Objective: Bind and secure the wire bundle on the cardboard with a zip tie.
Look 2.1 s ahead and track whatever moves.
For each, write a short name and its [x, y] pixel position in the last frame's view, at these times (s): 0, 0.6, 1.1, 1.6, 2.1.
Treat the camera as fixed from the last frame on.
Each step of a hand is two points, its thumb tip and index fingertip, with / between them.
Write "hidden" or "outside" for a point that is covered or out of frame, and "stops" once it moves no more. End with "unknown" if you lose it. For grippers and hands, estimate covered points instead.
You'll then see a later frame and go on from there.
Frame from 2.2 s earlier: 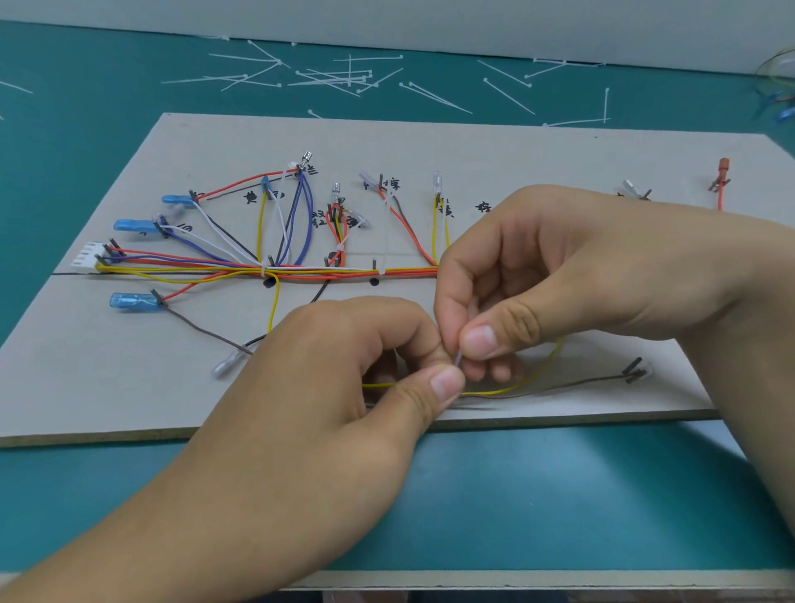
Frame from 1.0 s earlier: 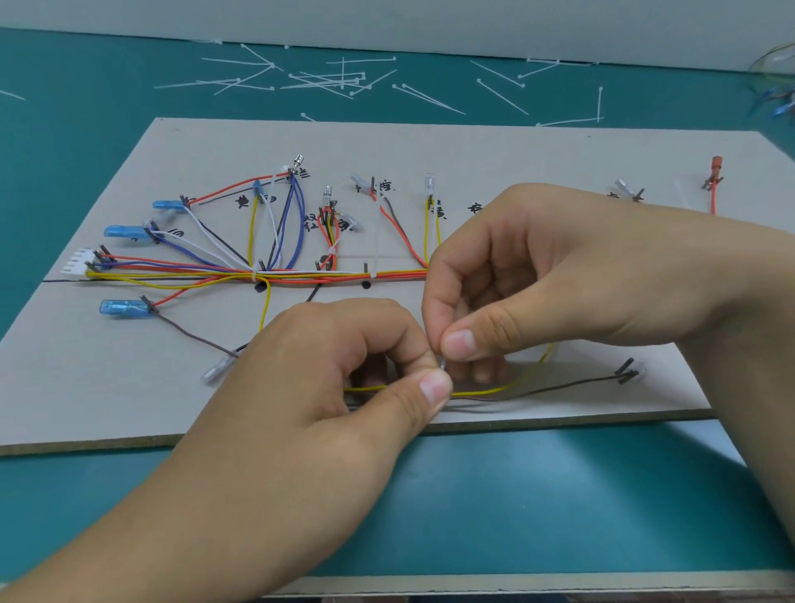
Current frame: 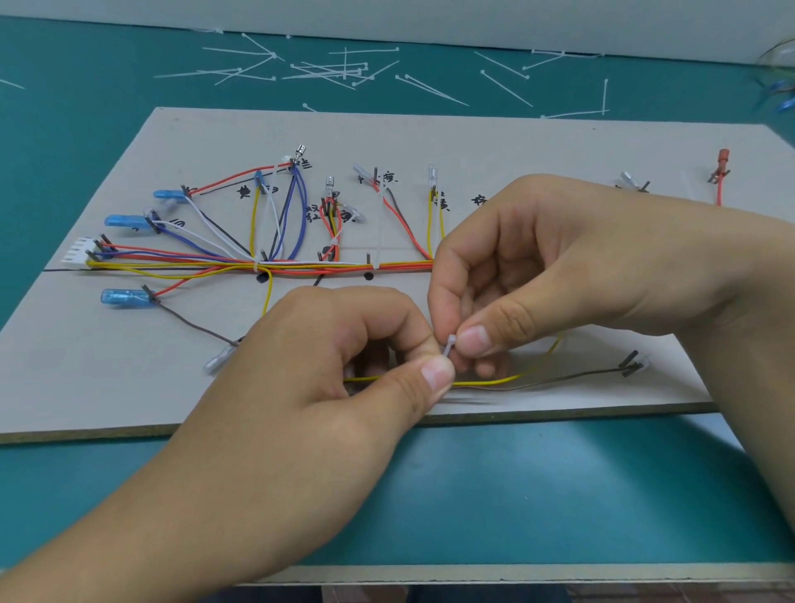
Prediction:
white zip tie: [448, 346] [448, 349] [444, 338] [446, 321] [444, 325]
multicolored wire bundle: [397, 266] [397, 266] [402, 265] [411, 266] [413, 266]
left hand: [447, 364]/[432, 366] [461, 357]/[437, 363] [457, 350]/[431, 357] [463, 339]/[451, 327] [448, 363]/[448, 361]
right hand: [463, 350]/[450, 348] [461, 362]/[454, 347] [457, 341]/[454, 340] [456, 325]/[459, 329] [457, 303]/[453, 310]

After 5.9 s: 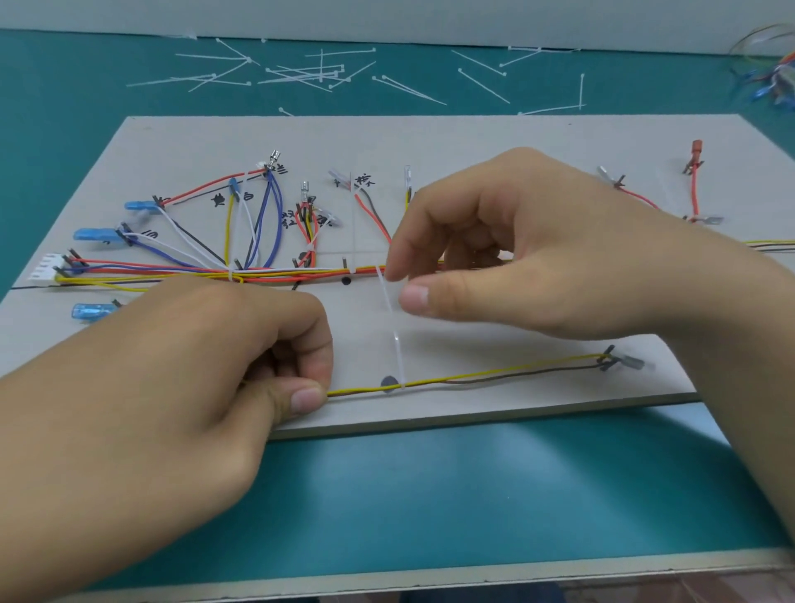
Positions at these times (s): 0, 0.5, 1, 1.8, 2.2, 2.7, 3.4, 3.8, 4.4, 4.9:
white zip tie: [395, 333] [397, 312] [501, 363] stops
multicolored wire bundle: hidden hidden [375, 268] [375, 268] [375, 268] [375, 268] [380, 255] [420, 262] [392, 247] [390, 210]
cardboard layout board: [373, 293] [373, 293] [373, 293] [393, 293] [476, 281] [406, 307] stops
right hand: [405, 296]/[400, 284] [394, 312]/[369, 260] [405, 265]/[393, 236] [404, 261]/[414, 256] [487, 259]/[495, 260] [384, 264]/[403, 258] [392, 244]/[417, 253] [384, 265]/[409, 266] [364, 251]/[376, 258] [383, 214]/[391, 218]

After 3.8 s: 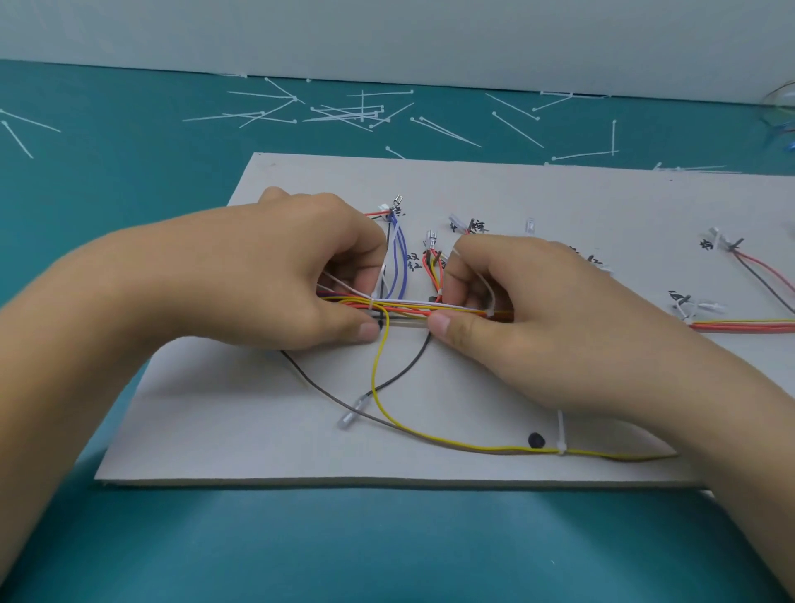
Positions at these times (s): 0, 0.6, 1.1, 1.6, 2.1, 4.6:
multicolored wire bundle: [466, 311] [439, 295] [439, 259] [466, 219] [545, 127] [387, 324]
left hand: [388, 318]/[358, 294] [386, 306]/[360, 294] [390, 272]/[369, 254] [381, 203]/[364, 199] [288, 137]/[319, 149] [303, 268]/[410, 236]
right hand: [431, 313]/[454, 314] [411, 297]/[422, 305] [432, 262]/[438, 266] [484, 234]/[480, 177] [587, 115]/[576, 101] [532, 285]/[514, 254]

